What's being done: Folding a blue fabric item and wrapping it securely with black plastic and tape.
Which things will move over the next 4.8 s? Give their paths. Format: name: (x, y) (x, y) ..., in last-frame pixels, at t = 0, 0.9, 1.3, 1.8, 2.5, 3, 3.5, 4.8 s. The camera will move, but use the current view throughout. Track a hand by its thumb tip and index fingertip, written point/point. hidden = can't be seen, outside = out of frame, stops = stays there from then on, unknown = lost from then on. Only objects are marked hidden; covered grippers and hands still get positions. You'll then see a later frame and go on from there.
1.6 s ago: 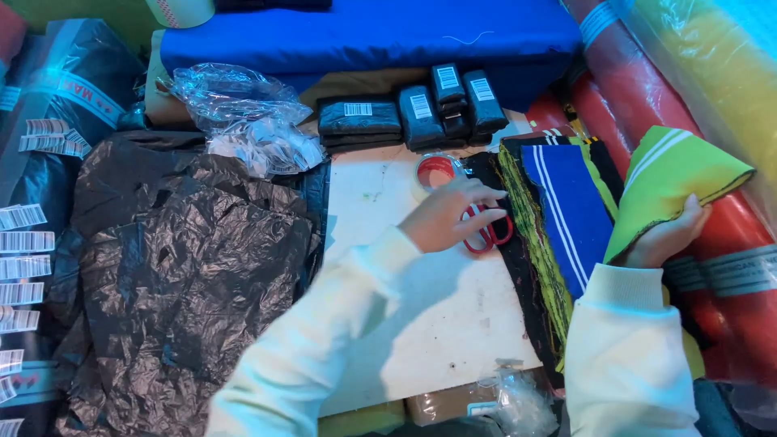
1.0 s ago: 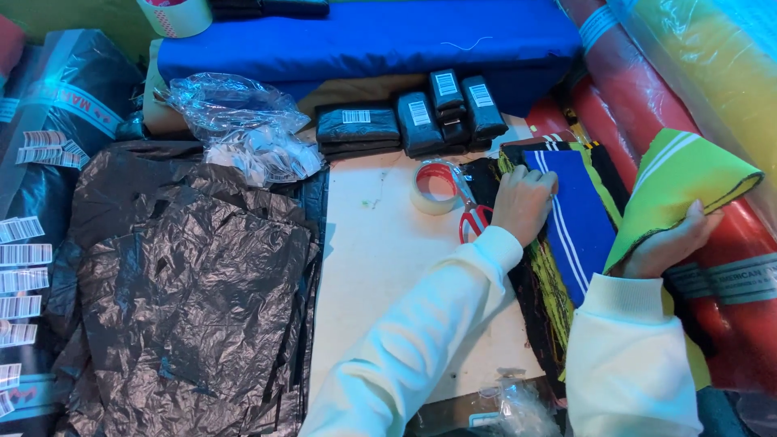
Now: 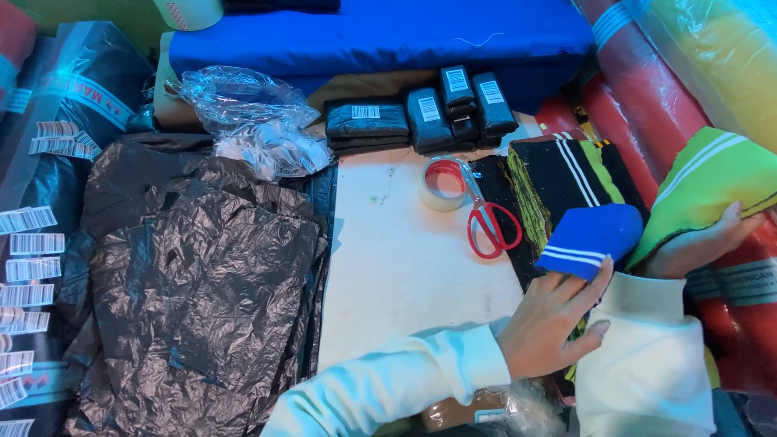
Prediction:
blue fabric strip with white stripes: (591, 240) (474, 299) (410, 306) (452, 263) (405, 282) (399, 279) (398, 280) (403, 268)
lime green fabric strips with white stripes: (710, 185) (588, 251) stops
left hand: (609, 328)/(613, 266) (403, 317)/(397, 274) (336, 285)/(296, 249) (330, 282)/(305, 250) (367, 268)/(360, 276) (348, 258)/(349, 277) (346, 262)/(339, 268) (384, 282)/(390, 277)
right hand: (735, 207)/(764, 199) (507, 227)/(499, 208) (473, 333)/(485, 293) (550, 224)/(556, 213) (446, 255)/(453, 262) (445, 271)/(451, 273) (443, 276)/(459, 282) (433, 270)/(428, 249)

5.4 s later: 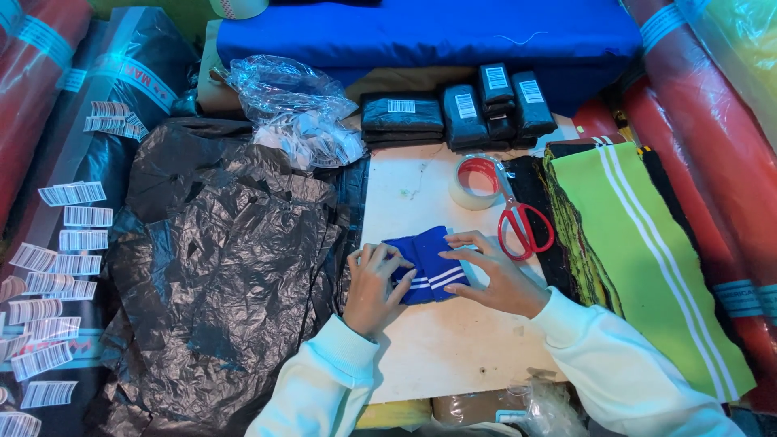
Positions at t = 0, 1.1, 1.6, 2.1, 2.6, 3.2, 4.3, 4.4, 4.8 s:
blue fabric strip with white stripes: (425, 266) (419, 265) (422, 264) (423, 268) (439, 275) (431, 285) (431, 278) (431, 278) (437, 293)
left hand: (412, 271)/(409, 270) (400, 265)/(401, 248) (419, 278)/(413, 242) (417, 279)/(405, 245) (411, 273)/(408, 271) (411, 279)/(421, 276) (422, 284)/(411, 273) (425, 288)/(409, 267) (427, 305)/(424, 283)
right hand: (448, 288)/(441, 260) (444, 299)/(422, 284) (448, 285)/(430, 269) (448, 285)/(447, 240) (453, 278)/(450, 253) (434, 308)/(431, 296) (440, 289)/(442, 267) (438, 297)/(438, 262) (438, 309)/(434, 284)

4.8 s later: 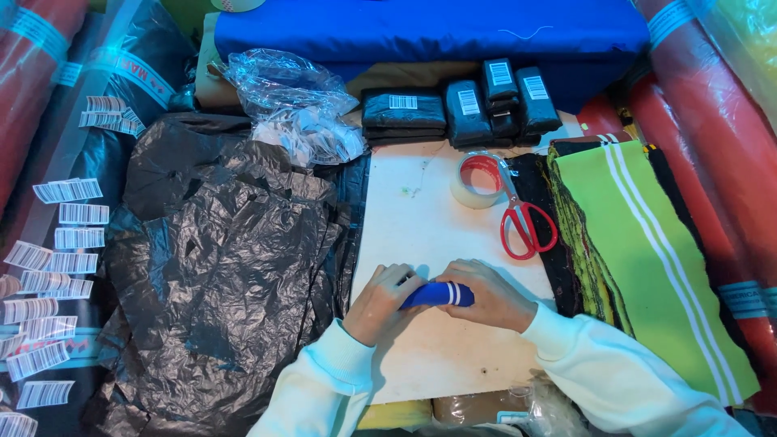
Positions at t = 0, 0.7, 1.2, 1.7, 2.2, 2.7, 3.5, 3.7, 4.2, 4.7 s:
blue fabric strip with white stripes: (437, 295) (447, 261) (475, 242) (440, 286) (436, 289) (435, 287) (434, 292) (433, 294) (435, 295) (444, 296)
black plastic wrapping sheet: hidden (283, 254) (431, 293) (441, 310) stops
left hand: (427, 307)/(424, 285) (302, 274)/(292, 249) (464, 340)/(476, 300) (416, 269)/(411, 259) (423, 288)/(422, 280) (415, 279)/(414, 239) (418, 279)/(424, 272) (419, 279)/(423, 277) (417, 285)/(421, 284) (417, 301)/(425, 294)
right hand: (439, 311)/(435, 286) (449, 275)/(449, 255) (487, 256)/(478, 229) (441, 293)/(438, 269) (442, 296)/(442, 272) (447, 288)/(446, 270) (450, 290)/(445, 275) (451, 287)/(445, 283) (444, 296)/(450, 291) (449, 312)/(455, 288)

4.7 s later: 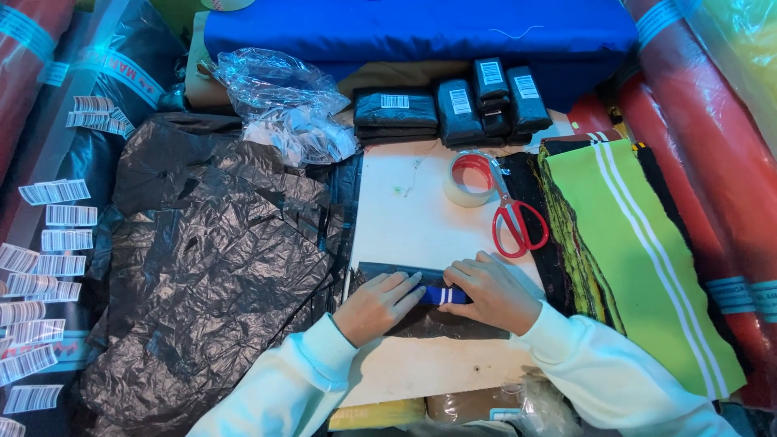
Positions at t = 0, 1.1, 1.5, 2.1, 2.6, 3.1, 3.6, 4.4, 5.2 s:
blue fabric strip with white stripes: (438, 295) (439, 296) (435, 292) hidden hidden (425, 264) (428, 260) hidden hidden
black plastic wrapping sheet: (431, 311) (433, 291) (434, 286) (435, 290) (434, 292) (430, 296) (423, 294) stops
left hand: (411, 300)/(420, 293) (422, 298)/(418, 306) (426, 299)/(423, 289) (424, 289)/(419, 287) (419, 290)/(418, 276) (422, 278)/(406, 271) (421, 280)/(418, 278) (427, 292)/(423, 276) (428, 294)/(424, 280)
right hand: (444, 311)/(449, 286) (433, 341)/(441, 298) (444, 296)/(448, 294) (451, 291)/(451, 287) (447, 291)/(450, 289) (448, 302)/(446, 297) (431, 301)/(433, 277) (426, 299)/(428, 261) (429, 301)/(441, 244)

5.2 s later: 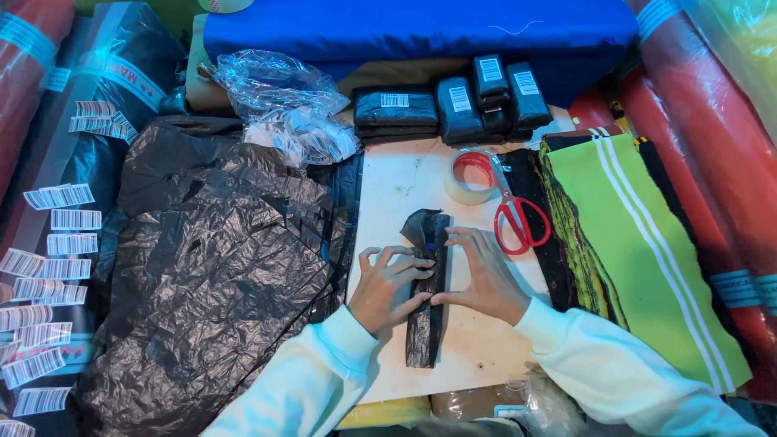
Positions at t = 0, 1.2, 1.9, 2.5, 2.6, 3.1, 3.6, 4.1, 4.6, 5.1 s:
left hand: (430, 292)/(427, 278) (436, 312)/(430, 275) (435, 313)/(421, 279) (434, 311)/(420, 281) (432, 312)/(420, 282) (433, 312)/(418, 282) (434, 312)/(418, 285) (434, 312)/(421, 275) (435, 312)/(431, 259) (436, 313)/(436, 261)
right hand: (431, 299)/(442, 242) (439, 293)/(439, 254) (445, 269)/(442, 247) (418, 220)/(417, 230) (422, 219)/(424, 227) (398, 241)/(409, 198) (423, 212)/(411, 215) (447, 282)/(446, 261) (440, 295)/(440, 250) (437, 312)/(435, 249)

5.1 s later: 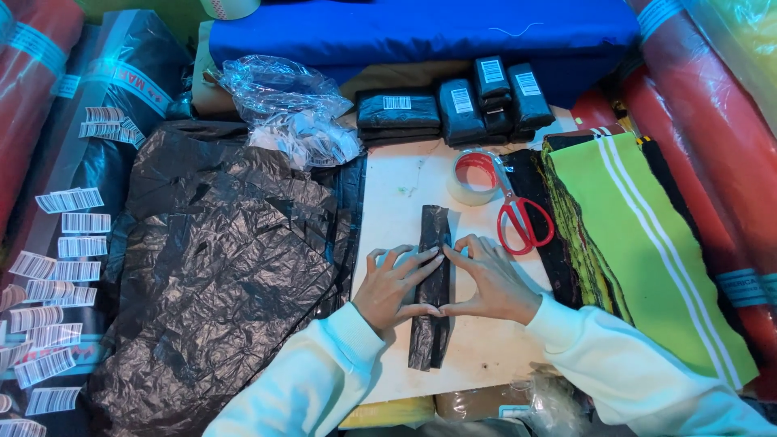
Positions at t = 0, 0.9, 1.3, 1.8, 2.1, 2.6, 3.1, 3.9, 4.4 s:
small piece of clear tape: hidden hidden hidden (500, 159) (501, 160) (442, 237) (429, 232) stops
left hand: (439, 313)/(439, 262) (442, 316)/(440, 259) (444, 319)/(438, 258) (444, 315)/(435, 253) (442, 314)/(435, 252) (442, 316)/(430, 241) (444, 317)/(418, 230) stops
right hand: (440, 312)/(438, 249) (445, 316)/(445, 242) (452, 315)/(442, 243) (507, 164)/(510, 153) (506, 168)/(510, 151) (447, 248)/(440, 238) (446, 257)/(428, 245) stops

